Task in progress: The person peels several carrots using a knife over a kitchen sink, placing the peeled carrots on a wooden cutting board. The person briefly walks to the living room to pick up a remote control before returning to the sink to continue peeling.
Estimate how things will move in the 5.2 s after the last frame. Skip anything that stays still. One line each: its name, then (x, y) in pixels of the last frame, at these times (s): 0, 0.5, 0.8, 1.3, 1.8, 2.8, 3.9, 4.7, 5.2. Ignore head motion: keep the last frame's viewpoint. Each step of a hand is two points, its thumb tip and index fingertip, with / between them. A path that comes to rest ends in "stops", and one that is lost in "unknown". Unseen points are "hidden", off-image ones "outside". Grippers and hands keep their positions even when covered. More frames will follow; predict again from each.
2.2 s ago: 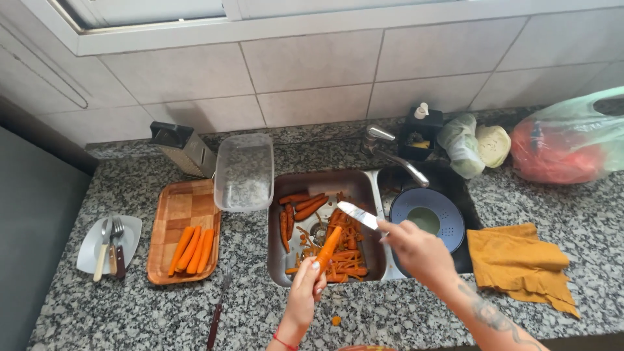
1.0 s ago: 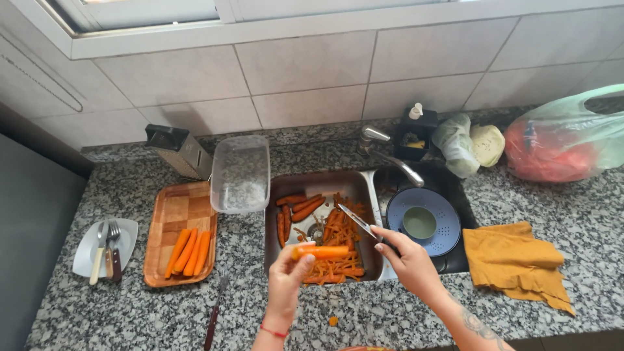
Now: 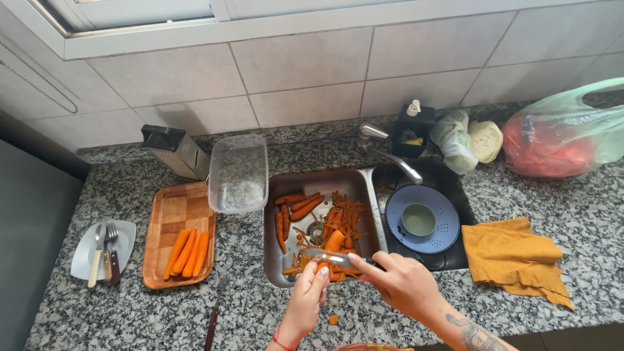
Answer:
dark-handled peeler knife: (334, 259) (342, 240) (351, 229) (348, 240) (345, 248) (362, 225) (344, 232) (370, 222) (372, 220)
slender carrot: (330, 251) (328, 256) (333, 253) (338, 262) (330, 262) (336, 254) (340, 262) (338, 253) (338, 252)
left hand: (325, 266)/(334, 266) (322, 264)/(333, 270) (323, 265)/(341, 267) (334, 270)/(343, 273) (327, 269)/(336, 264) (324, 265)/(337, 261) (340, 271)/(341, 279) (331, 269)/(335, 272) (328, 266)/(339, 278)
right hand: (365, 275)/(352, 253) (372, 262)/(361, 241) (377, 251)/(367, 233) (355, 251)/(345, 234) (374, 265)/(364, 248) (383, 249)/(376, 233) (362, 252)/(352, 235) (391, 246)/(381, 229) (390, 244)/(384, 227)

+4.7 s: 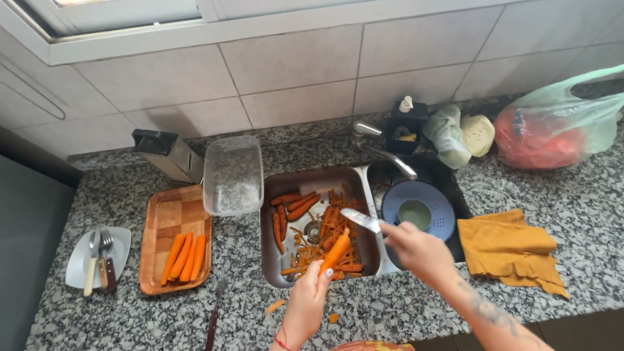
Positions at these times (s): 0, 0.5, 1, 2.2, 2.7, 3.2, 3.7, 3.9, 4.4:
dark-handled peeler knife: (365, 220) (367, 219) (357, 227) (334, 255) (341, 243) (371, 212) (349, 235) (364, 219) (354, 287)
slender carrot: (334, 253) (334, 253) (329, 249) (334, 251) (331, 260) (342, 254) (331, 253) (334, 255) (263, 253)
left hand: (328, 269)/(332, 272) (325, 267)/(336, 278) (319, 261)/(336, 271) (323, 263)/(341, 277) (324, 261)/(343, 277) (328, 266)/(343, 278) (325, 267)/(330, 265) (326, 270)/(324, 260) (259, 276)/(270, 278)
right hand: (387, 243)/(376, 227) (385, 242)/(379, 225) (382, 249)/(372, 229) (369, 269)/(354, 250) (376, 259)/(363, 241) (389, 237)/(380, 218) (382, 250)/(373, 232) (390, 242)/(380, 222) (350, 279)/(350, 289)

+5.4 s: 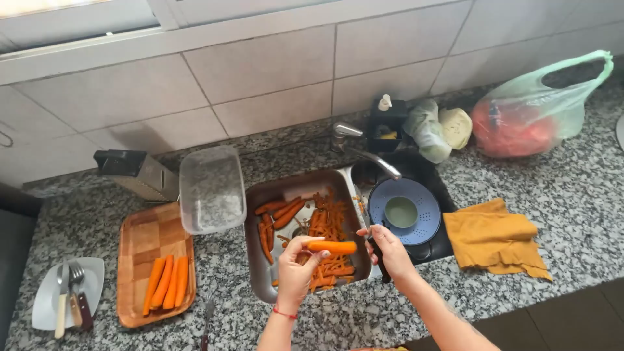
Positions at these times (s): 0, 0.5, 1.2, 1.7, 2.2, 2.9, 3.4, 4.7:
dark-handled peeler knife: (371, 240) (346, 251) (351, 238) (353, 250) (375, 259) (387, 226) (339, 211) (339, 234)
slender carrot: (331, 248) (310, 242) (311, 261) (163, 270) (156, 279) stops
thick tapered carrot: (289, 215) (289, 215) (289, 215) (289, 215) (289, 215) (328, 225) (315, 247) (337, 263)
left hand: (325, 251)/(324, 240) (341, 242)/(312, 232) (322, 269)/(308, 264) (175, 273)/(161, 265) (279, 237)/(268, 227) (318, 243)/(317, 230) (311, 260)/(302, 245) (336, 270)/(339, 248)
right hand: (374, 226)/(358, 234) (351, 260)/(348, 252) (375, 267)/(367, 248) (371, 269)/(365, 254) (397, 286)/(391, 270) (385, 242)/(389, 252) (345, 225)/(349, 241) (354, 261)/(358, 264)

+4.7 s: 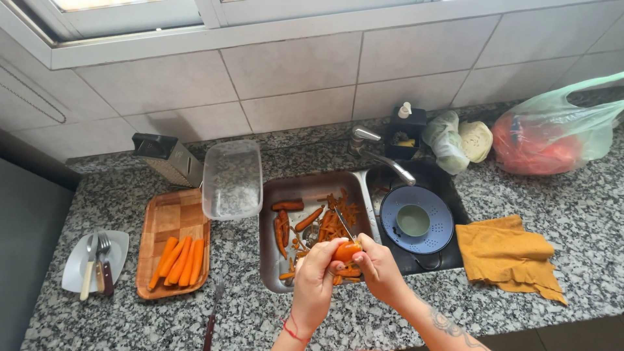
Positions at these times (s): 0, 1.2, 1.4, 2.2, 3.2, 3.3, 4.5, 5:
dark-handled peeler knife: (346, 229) (328, 252) (341, 240) (331, 263) (346, 242) (372, 213) (363, 220) (349, 235)
thick tapered carrot: (340, 253) (321, 247) (325, 258) (325, 252) (325, 263) stops
left hand: (340, 260)/(345, 240) (318, 265)/(325, 253) (318, 270)/(329, 262) (318, 269)/(329, 275) (322, 272)/(326, 267) (322, 273)/(323, 263) (322, 272)/(325, 270) (323, 270)/(327, 268)
right hand: (358, 255)/(362, 260) (356, 274)/(342, 248) (372, 253)/(355, 237) (367, 271)/(350, 255) (372, 259)/(355, 246) (388, 238)/(378, 220) (384, 243)/(374, 226) (380, 255)/(367, 237)

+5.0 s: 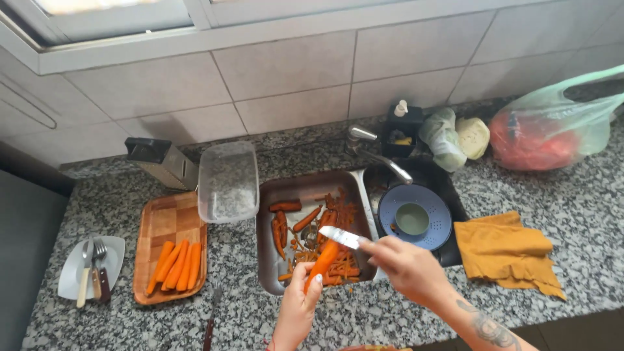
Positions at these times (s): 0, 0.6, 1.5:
dark-handled peeler knife: (346, 239) (364, 221) (355, 230)
right hand: (377, 258)/(364, 241) (382, 244)/(372, 229) (380, 252)/(368, 234)

